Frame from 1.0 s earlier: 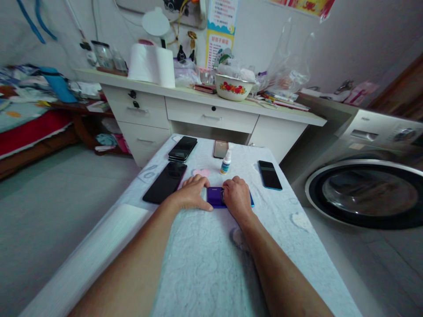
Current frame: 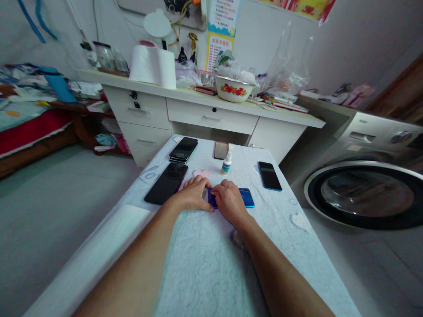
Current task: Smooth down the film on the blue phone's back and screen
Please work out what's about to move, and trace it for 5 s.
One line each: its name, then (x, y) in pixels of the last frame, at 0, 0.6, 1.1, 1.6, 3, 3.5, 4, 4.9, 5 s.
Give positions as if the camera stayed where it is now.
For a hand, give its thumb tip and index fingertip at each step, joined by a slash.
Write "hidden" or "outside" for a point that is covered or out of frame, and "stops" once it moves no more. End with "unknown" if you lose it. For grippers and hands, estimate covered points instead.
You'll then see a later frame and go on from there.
right hand: (216, 192)/(212, 193) (225, 186)/(221, 187) (226, 186)/(224, 187) (224, 188)/(220, 188) (230, 186)/(228, 188) (222, 186)/(219, 188) (216, 188)/(212, 188) (228, 187)/(226, 188) (227, 186)/(225, 187)

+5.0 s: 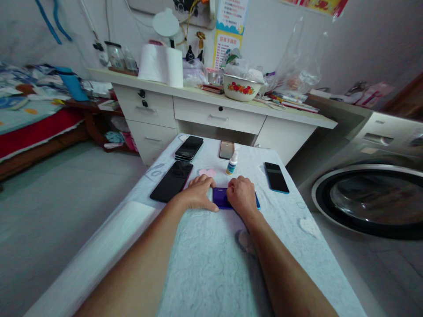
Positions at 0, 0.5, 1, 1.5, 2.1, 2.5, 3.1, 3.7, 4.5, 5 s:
right hand: (232, 187)/(230, 188) (225, 186)/(221, 187) (218, 186)/(215, 187) (217, 188)/(212, 188) (219, 187)/(214, 187) (218, 188)/(212, 188) (220, 186)/(216, 186) (222, 186)/(219, 187) (226, 186)/(222, 187) (229, 186)/(227, 187)

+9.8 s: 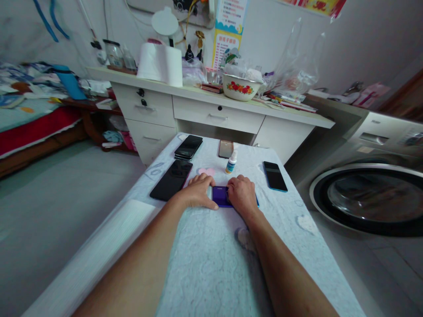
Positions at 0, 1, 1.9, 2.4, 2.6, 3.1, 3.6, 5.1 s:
right hand: (231, 185)/(229, 185) (226, 187)/(223, 187) (238, 185)/(235, 186) (231, 186)/(228, 187) (228, 187)/(224, 188) (225, 188)/(222, 189) (228, 192)/(224, 194) (235, 194)/(230, 194)

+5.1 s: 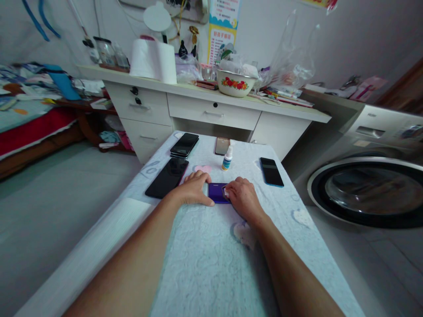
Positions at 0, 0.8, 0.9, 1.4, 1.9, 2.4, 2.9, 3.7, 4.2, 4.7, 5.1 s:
right hand: (231, 190)/(226, 190) (226, 191)/(222, 190) (224, 192)/(221, 192) (224, 189)/(221, 188) (231, 182)/(228, 183) (228, 183)/(225, 184) (223, 190)/(220, 191) (224, 185)/(222, 186) (226, 183)/(225, 184) (233, 181)/(231, 182) (240, 181)/(236, 182)

